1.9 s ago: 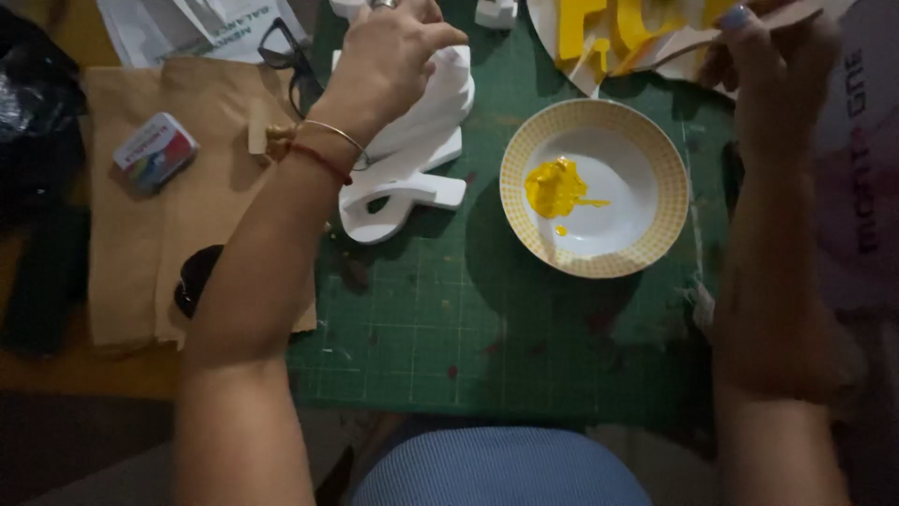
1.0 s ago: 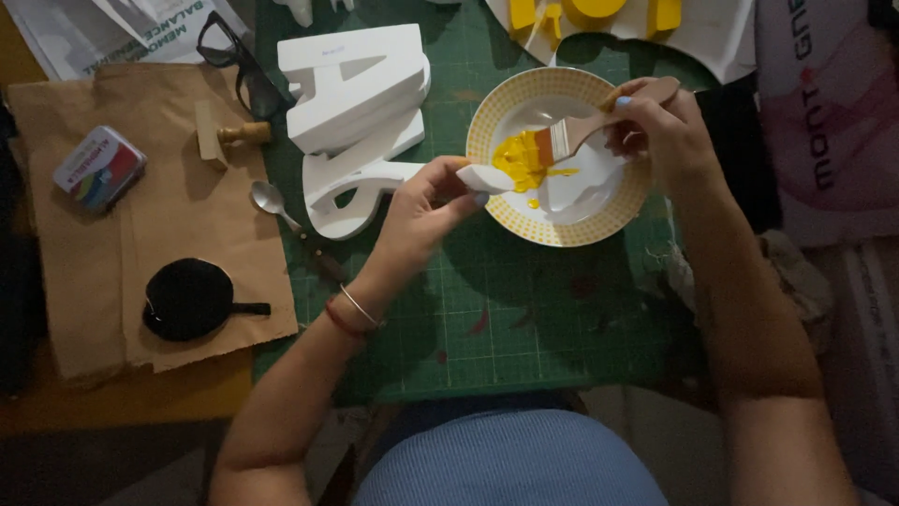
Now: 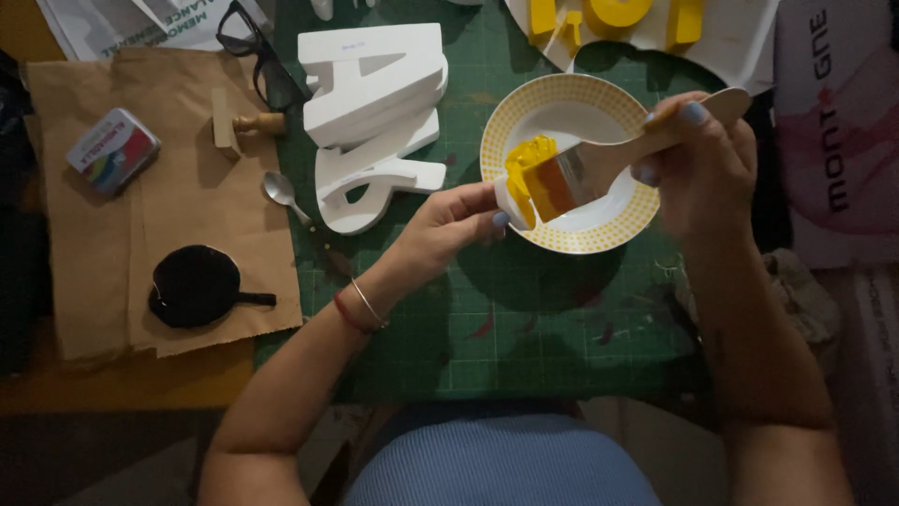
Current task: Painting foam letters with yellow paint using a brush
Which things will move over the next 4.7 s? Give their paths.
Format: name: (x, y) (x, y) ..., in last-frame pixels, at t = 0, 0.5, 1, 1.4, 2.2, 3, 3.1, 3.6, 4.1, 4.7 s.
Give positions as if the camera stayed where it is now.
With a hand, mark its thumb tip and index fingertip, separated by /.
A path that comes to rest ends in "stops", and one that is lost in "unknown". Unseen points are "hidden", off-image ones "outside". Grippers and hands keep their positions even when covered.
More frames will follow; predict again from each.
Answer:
wooden-handled paintbrush: (627, 152) (616, 163) (631, 153) (648, 155) (639, 161) (614, 183) (614, 178) (630, 167) (629, 166) (607, 189)
small foam accent piece: (511, 204) (509, 202) (515, 198) (509, 193) (507, 187) (502, 184) (501, 182) (497, 196) (500, 206) (498, 209)
left hand: (502, 221)/(524, 203) (502, 221)/(524, 198) (503, 217)/(524, 194) (500, 216)/(511, 186) (502, 222)/(502, 188) (499, 210)/(498, 183) (497, 206)/(499, 178) (472, 186)/(481, 174) (474, 185)/(483, 184) (473, 186)/(481, 183)
right hand: (689, 108)/(655, 128) (674, 121)/(640, 136) (691, 112)/(658, 127) (710, 123)/(684, 134) (688, 131)/(668, 147) (660, 174)/(638, 165) (657, 162)/(634, 161) (686, 125)/(660, 139) (677, 130)/(651, 146) (646, 157)/(619, 170)

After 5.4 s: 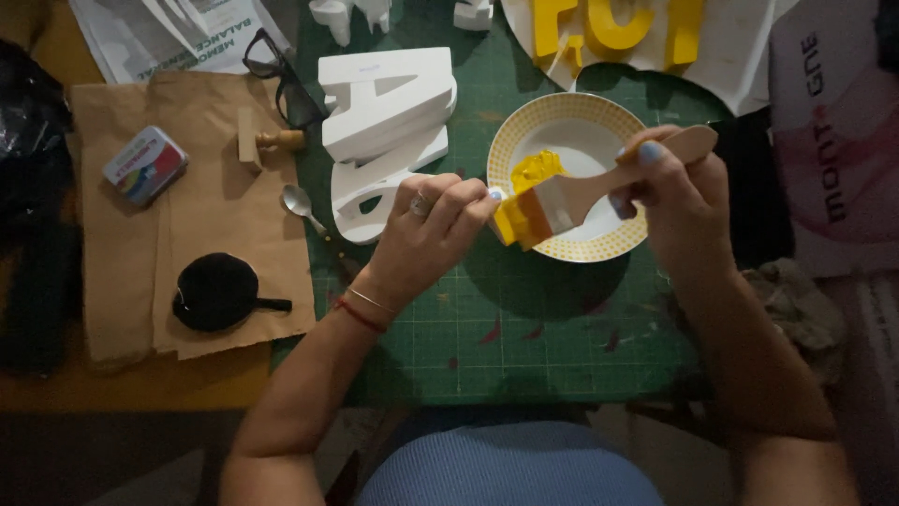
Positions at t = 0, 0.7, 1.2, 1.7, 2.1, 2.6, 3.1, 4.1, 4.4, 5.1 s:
wooden-handled paintbrush: (607, 183) (643, 160) (579, 198) (582, 196) (581, 198) (606, 194) (646, 154) (610, 156) (613, 156) (638, 161)
small foam accent piece: (506, 221) (493, 174) (488, 171) (491, 174) (493, 174) (491, 169) (493, 171) (493, 171) (495, 171) (484, 168)
left hand: (480, 201)/(489, 197) (485, 208)/(494, 174) (492, 211)/(494, 173) (491, 212)/(495, 177) (490, 212)/(495, 178) (480, 207)/(485, 173) (481, 203)/(493, 169) (480, 205)/(495, 166) (465, 189)/(486, 170) (463, 186)/(475, 166)
right hand: (650, 146)/(625, 159) (689, 141)/(669, 144) (586, 207)/(594, 196) (609, 208)/(614, 191) (604, 208)/(605, 189) (628, 198)/(633, 187) (691, 145)/(680, 144) (649, 150)/(639, 135) (651, 152)/(641, 136) (671, 153)/(657, 156)

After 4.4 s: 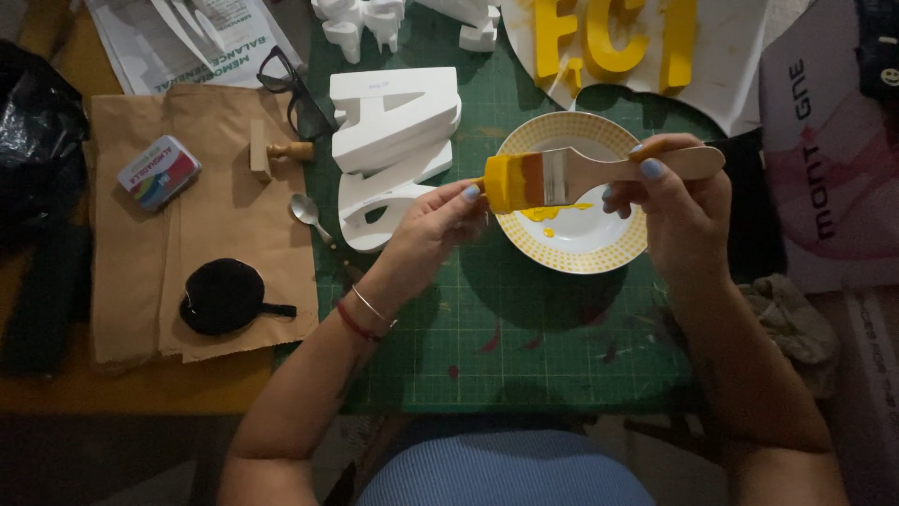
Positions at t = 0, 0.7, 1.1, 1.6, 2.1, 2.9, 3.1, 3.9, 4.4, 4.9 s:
wooden-handled paintbrush: (612, 171) (636, 176) (575, 236) (583, 238) (630, 192) (623, 235) (607, 239) (591, 255) (623, 236) (580, 209)
small foam accent piece: (499, 184) (488, 181) (479, 179) (478, 178) (475, 181) (478, 195) (476, 200) (483, 204) (466, 197) (455, 208)
left hand: (470, 201)/(490, 183) (468, 198)/(480, 179) (460, 192)/(477, 179) (464, 193)/(475, 179) (462, 192)/(488, 173) (470, 200)/(497, 172) (468, 202)/(497, 174) (469, 212)/(493, 198) (456, 200)/(477, 183) (454, 221)/(483, 191)
right hand: (649, 168)/(638, 153) (667, 170)/(654, 172) (585, 243)/(576, 241) (599, 246)/(586, 238) (663, 194)/(668, 184) (665, 242)/(657, 230) (632, 243)/(634, 233) (604, 262)/(607, 254) (653, 246)/(650, 253) (633, 218)/(605, 196)

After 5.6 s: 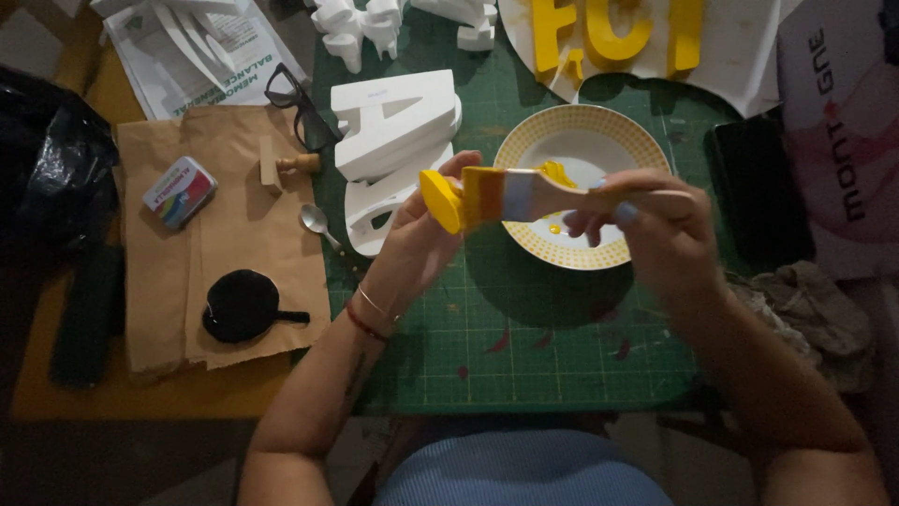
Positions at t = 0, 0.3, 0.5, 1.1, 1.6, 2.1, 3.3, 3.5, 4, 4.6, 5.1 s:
wooden-handled paintbrush: (579, 200) (575, 205) (602, 201) (623, 194) (578, 199) (598, 236) (624, 209) (613, 218) (646, 184) (656, 196) (673, 164)
small foam accent piece: (441, 201) (443, 202) (447, 199) (481, 187) (496, 199) (473, 174) (482, 180) (487, 188) (494, 191) (513, 214) (531, 255)
left hand: (440, 211)/(460, 182) (444, 209)/(466, 183) (443, 206)/(463, 178) (460, 203)/(478, 179) (474, 211)/(492, 192) (454, 190)/(468, 170) (463, 198)/(475, 186) (472, 202)/(480, 191) (473, 209)/(486, 193) (494, 225)/(516, 209) (512, 258)/(532, 246)
right hand: (619, 212)/(596, 190) (618, 210)/(595, 190) (639, 208)/(616, 191) (658, 211)/(643, 196) (605, 221)/(590, 205) (621, 228)/(607, 233) (661, 208)/(648, 207) (664, 219)/(633, 211) (685, 169)/(662, 172) (729, 144)/(676, 172) (683, 142)/(687, 175)

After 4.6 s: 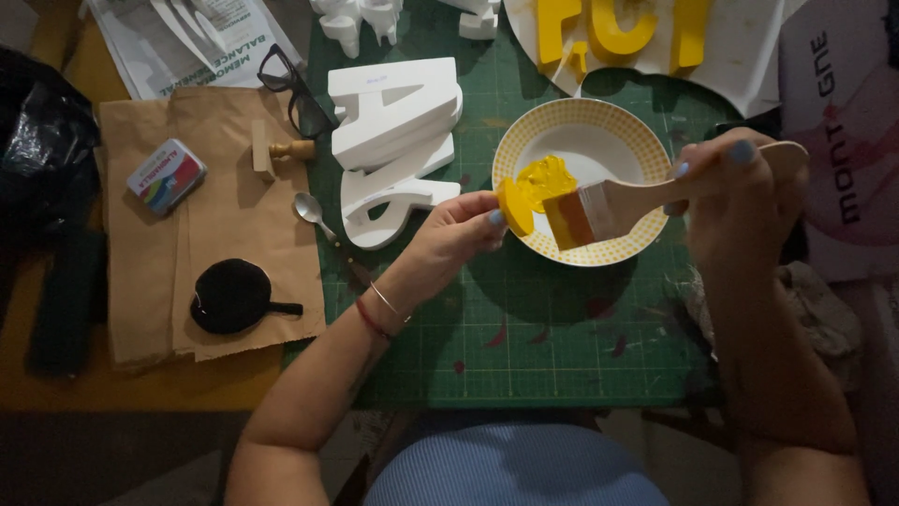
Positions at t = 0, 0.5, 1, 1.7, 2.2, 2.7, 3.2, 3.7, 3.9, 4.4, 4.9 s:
wooden-handled paintbrush: (663, 193) (679, 160) (637, 166) (627, 198) stops
small foam accent piece: (515, 207) (533, 249) (513, 200) (529, 225) (537, 237) (622, 139) (674, 53) (670, 48) (669, 49) (670, 49) (662, 43)
left hand: (496, 218)/(518, 202) (513, 251)/(532, 240) (493, 213)/(510, 198) (509, 235)/(532, 217) (519, 247)/(535, 239) (521, 244)/(549, 221) (524, 246)/(551, 225) (523, 245)/(548, 228) (522, 246)/(548, 227) (521, 245)/(547, 227) (518, 238)/(543, 218)
right hand: (740, 141)/(683, 168) (689, 138)/(691, 172) (679, 172)/(664, 157) (575, 264)/(576, 181) (550, 274)/(539, 202) (623, 181)/(637, 109) (661, 78)/(682, 25) (659, 73)/(676, 22) (657, 72)/(674, 19) (656, 75)/(672, 18) (666, 157)/(666, 124)

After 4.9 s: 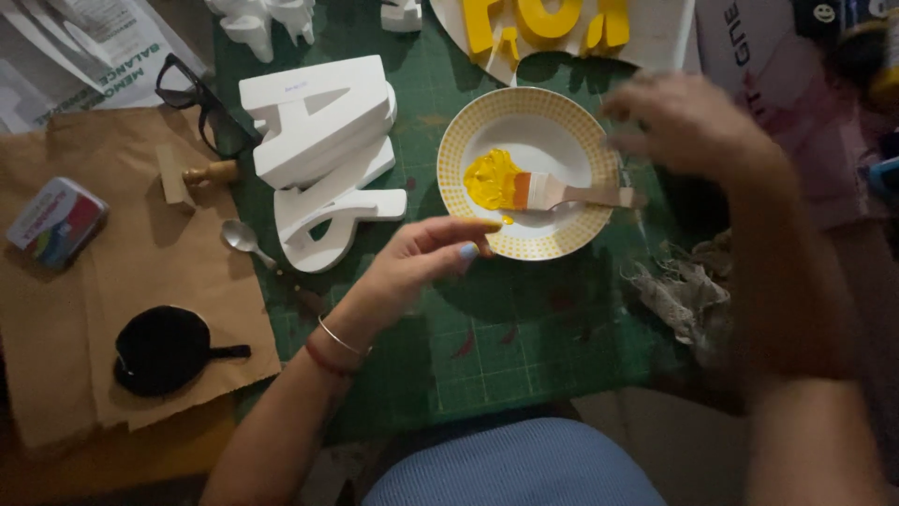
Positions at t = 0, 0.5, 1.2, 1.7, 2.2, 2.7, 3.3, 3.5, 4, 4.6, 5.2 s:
wooden-handled paintbrush: (577, 194) (550, 192) (543, 151) (572, 145) (605, 163) (573, 172) (578, 165) (575, 169) (586, 181) (542, 205) (582, 167)
curved white foam strip: (350, 204) (350, 204) (351, 201) (349, 198) (418, 186) (464, 217) (471, 222) (470, 224) (460, 207) (458, 205) (444, 192)
left hand: (470, 253)/(494, 227) (184, 171)/(210, 140) (320, 219)/(315, 198) (319, 207)/(311, 203) (409, 205)/(420, 197) (450, 234)/(467, 226) (454, 238)/(473, 228) (454, 239)/(474, 231) (446, 225)/(456, 213) (446, 224)/(452, 198) (436, 212)/(439, 190)
right hand: (607, 146)/(604, 112) (577, 202)/(584, 187) (600, 175)/(595, 156) (620, 163)/(615, 147) (666, 139)/(646, 130) (632, 147)/(606, 136) (633, 139)/(623, 128) (634, 140)/(609, 134) (638, 172)/(628, 173) (590, 194)/(582, 177) (621, 160)/(608, 154)

